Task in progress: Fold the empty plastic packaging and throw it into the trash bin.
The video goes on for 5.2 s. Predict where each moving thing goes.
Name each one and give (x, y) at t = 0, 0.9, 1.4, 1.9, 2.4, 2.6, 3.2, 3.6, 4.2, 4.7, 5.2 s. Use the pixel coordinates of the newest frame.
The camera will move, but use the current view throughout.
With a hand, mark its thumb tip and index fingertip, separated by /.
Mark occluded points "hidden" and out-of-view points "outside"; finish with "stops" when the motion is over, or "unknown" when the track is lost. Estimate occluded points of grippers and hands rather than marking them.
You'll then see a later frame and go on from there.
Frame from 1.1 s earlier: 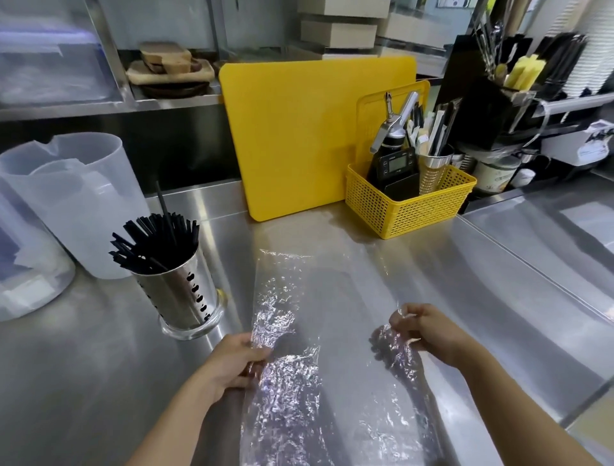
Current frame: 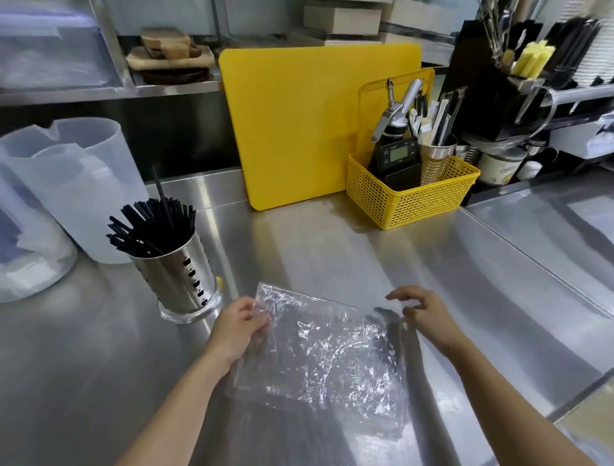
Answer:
clear plastic packaging bag: (321, 357) (286, 323) (245, 342) (202, 376) (196, 356) (192, 347) (284, 336) (379, 313) (494, 343) (515, 338) outside
left hand: (268, 317)/(267, 315) (256, 312)/(259, 317) (197, 323)/(205, 319) (133, 321)/(147, 315) (155, 355)/(149, 358) (148, 334)/(147, 342) (225, 278)/(227, 255) (360, 316)/(355, 316) (453, 327)/(459, 329) (520, 335)/(473, 324) outside
right hand: (399, 312)/(384, 301) (322, 311)/(325, 307) (294, 328)/(290, 322) (279, 321)/(261, 327) (237, 329)/(240, 314) (243, 357)/(248, 338) (312, 346)/(317, 343) (408, 320)/(413, 318) (528, 321)/(529, 327) (537, 333)/(542, 313) outside

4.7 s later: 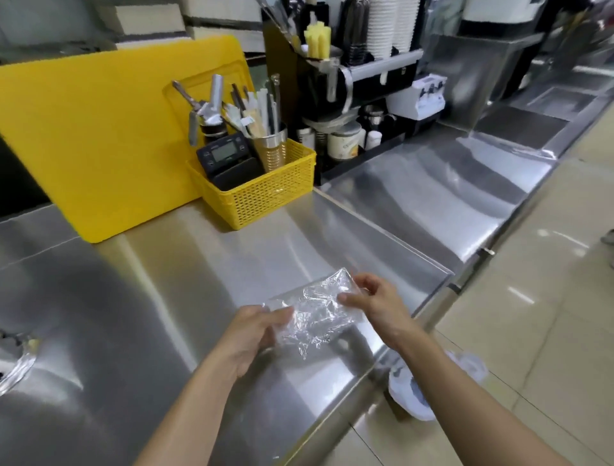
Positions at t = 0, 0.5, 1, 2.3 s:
clear plastic packaging bag: (315, 312) (448, 285) (508, 311) (426, 382)
left hand: (299, 313)/(288, 308) (426, 279)/(419, 283) (491, 314)/(488, 315) (431, 382)/(416, 370)
right hand: (334, 301)/(340, 281) (469, 276)/(490, 279) (523, 307)/(534, 304) (440, 378)/(437, 373)

